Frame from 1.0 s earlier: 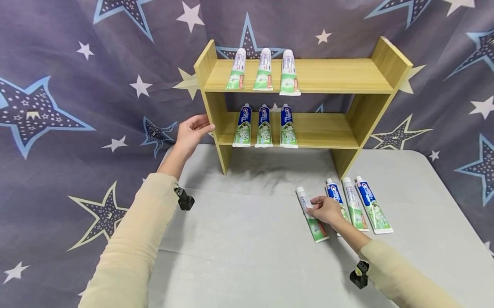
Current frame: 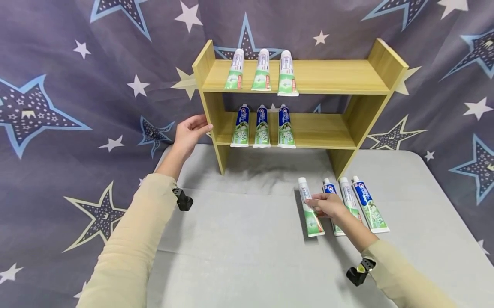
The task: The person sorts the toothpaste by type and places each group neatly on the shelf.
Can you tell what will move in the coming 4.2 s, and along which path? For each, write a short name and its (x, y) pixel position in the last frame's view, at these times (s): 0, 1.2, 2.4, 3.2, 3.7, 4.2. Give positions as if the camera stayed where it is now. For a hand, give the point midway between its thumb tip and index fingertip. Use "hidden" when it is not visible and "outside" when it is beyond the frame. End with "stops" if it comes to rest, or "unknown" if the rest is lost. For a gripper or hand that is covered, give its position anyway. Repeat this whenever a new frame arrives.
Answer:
white and green toothpaste tube: (310, 208) (328, 160) (316, 65) (308, 70) stops
right hand: (302, 199) (320, 151) (313, 60) (308, 66) (316, 66) (338, 108)

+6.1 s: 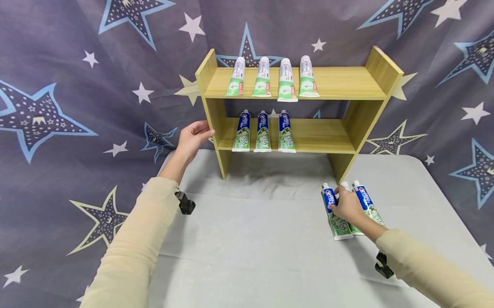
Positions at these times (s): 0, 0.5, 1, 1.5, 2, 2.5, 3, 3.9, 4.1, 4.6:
blue and green toothpaste tube: (335, 211) (334, 211) (330, 211) (324, 208) (325, 195) (325, 175) (319, 154) (307, 134) stops
right hand: (326, 200) (327, 204) (324, 204) (317, 201) (320, 188) (320, 168) (316, 147) (306, 131) stops

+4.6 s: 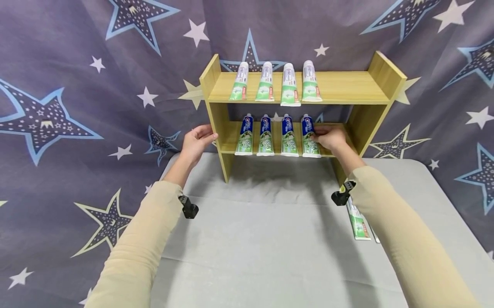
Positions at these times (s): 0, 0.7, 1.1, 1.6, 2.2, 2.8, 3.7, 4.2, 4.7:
white and green toothpaste tube: (356, 215) (356, 215) (356, 215) (356, 215) (349, 217) (342, 222) (335, 221) (331, 213) (333, 191)
right hand: (307, 134) (317, 145) (334, 174) (344, 203) (341, 210) (334, 218) (327, 216) (322, 206) (325, 184)

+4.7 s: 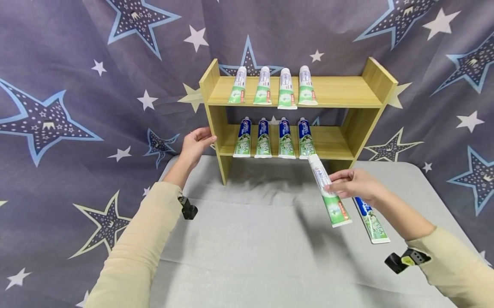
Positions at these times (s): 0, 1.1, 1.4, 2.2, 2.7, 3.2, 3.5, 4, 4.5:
white and green toothpaste tube: (329, 191) (344, 123) (343, 101) (328, 86) stops
right hand: (321, 185) (333, 115) (332, 97) (325, 81) (326, 82) (336, 84) (346, 105) (352, 156) (359, 195)

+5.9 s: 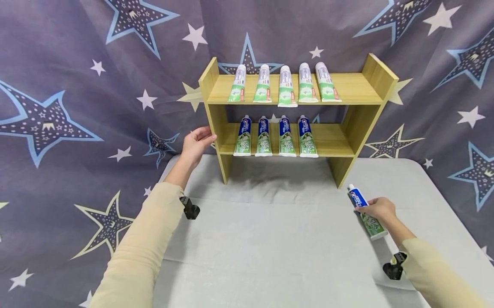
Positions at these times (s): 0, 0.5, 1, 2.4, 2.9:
blue and green toothpaste tube: (366, 212) (360, 212) (346, 210) (343, 180) (336, 154)
right hand: (357, 208) (352, 210) (337, 208) (332, 174) (330, 150)

